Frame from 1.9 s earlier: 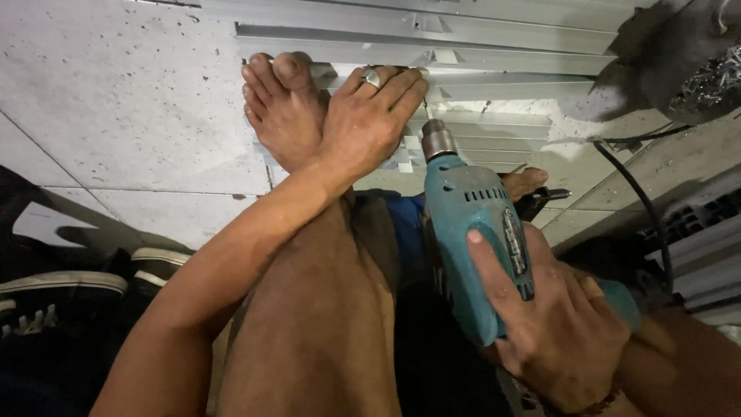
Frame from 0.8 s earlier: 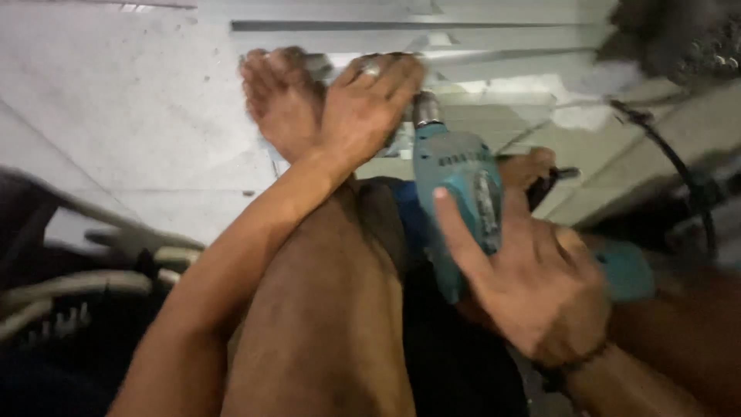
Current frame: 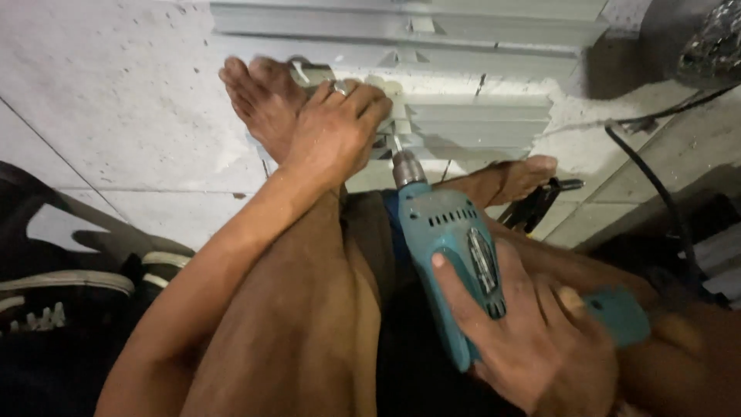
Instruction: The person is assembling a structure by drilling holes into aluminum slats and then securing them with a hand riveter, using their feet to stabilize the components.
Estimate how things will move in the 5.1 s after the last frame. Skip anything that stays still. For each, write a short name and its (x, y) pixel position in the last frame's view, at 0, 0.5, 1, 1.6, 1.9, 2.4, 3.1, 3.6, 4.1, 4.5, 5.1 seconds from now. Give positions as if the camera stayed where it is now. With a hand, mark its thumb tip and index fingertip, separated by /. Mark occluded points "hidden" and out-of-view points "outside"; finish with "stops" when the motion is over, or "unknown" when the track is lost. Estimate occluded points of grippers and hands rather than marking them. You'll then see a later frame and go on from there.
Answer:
teal electric drill: (454, 261) (442, 240) (436, 242) (433, 240) (411, 241) (402, 238) (449, 284) (458, 260) (446, 242) (438, 230) (435, 225)
notched aluminum slat: (396, 101) (390, 106) (393, 105) (392, 107) (391, 112) (389, 109) (383, 107) (382, 72) stops
notched aluminum slat: (396, 115) (396, 115) (396, 115) (396, 115) (396, 115) (396, 115) (396, 115) (388, 105) (381, 118) (373, 117) (375, 112)
left hand: (375, 121)/(381, 100) (371, 116)/(378, 104) (369, 113)/(376, 105) (368, 112)/(375, 106) (370, 114)/(371, 109) (369, 118)/(368, 111) (358, 108)/(346, 91) (369, 95)/(366, 86) (368, 117)/(373, 106) (362, 115)/(365, 108) (363, 111)/(364, 109)
right hand: (479, 333)/(442, 259) (464, 277)/(430, 229) (469, 275)/(420, 238) (464, 272)/(416, 236) (441, 254)/(385, 234) (434, 253)/(380, 225) (473, 324)/(432, 280) (487, 278)/(431, 248) (469, 321)/(433, 239) (446, 317)/(432, 225) (458, 275)/(429, 222)

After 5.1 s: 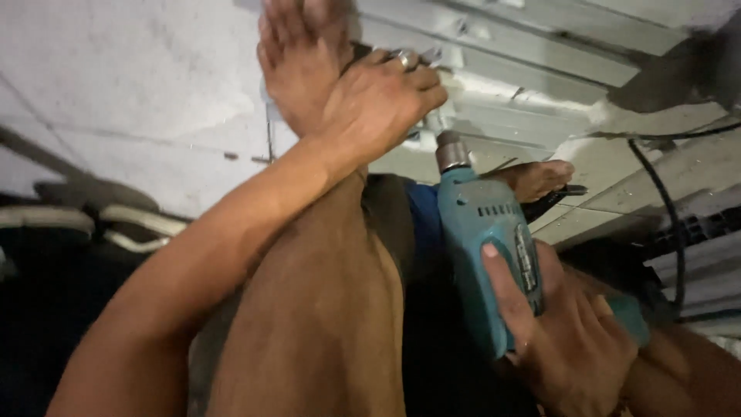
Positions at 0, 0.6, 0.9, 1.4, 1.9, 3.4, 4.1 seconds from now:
teal electric drill: (492, 249) (489, 244) (477, 239) (475, 239) (475, 229) (477, 249) (470, 249)
notched aluminum slat: (433, 102) (430, 94) (432, 94) (433, 99) (437, 89) (450, 67) (450, 67)
notched aluminum slat: (428, 120) (428, 120) (428, 120) (428, 120) (428, 120) (430, 107) (429, 104)
right hand: (504, 304)/(491, 247) (478, 322)/(487, 241) (499, 282)/(470, 227) (522, 265)/(462, 219) (530, 273)/(466, 219) (495, 306)/(475, 241) (494, 274)/(460, 233)

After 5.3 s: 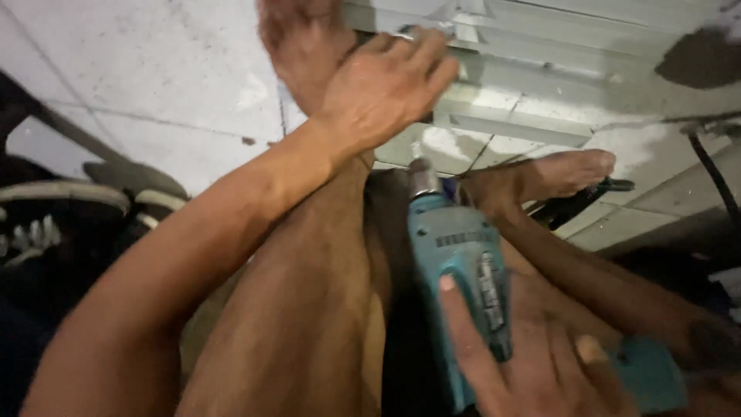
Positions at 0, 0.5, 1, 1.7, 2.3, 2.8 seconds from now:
teal electric drill: (463, 284) (475, 260) (476, 257) (471, 262) (472, 259) (477, 255)
left hand: (426, 82)/(436, 58) (420, 103)/(424, 96) (430, 103)/(427, 99) (439, 104)/(436, 99) (434, 102)/(432, 97) (432, 103)/(432, 96)
right hand: (498, 317)/(453, 269) (492, 289)/(466, 249) (492, 284)/(467, 247) (487, 277)/(455, 246) (492, 276)/(456, 242) (490, 276)/(463, 234)

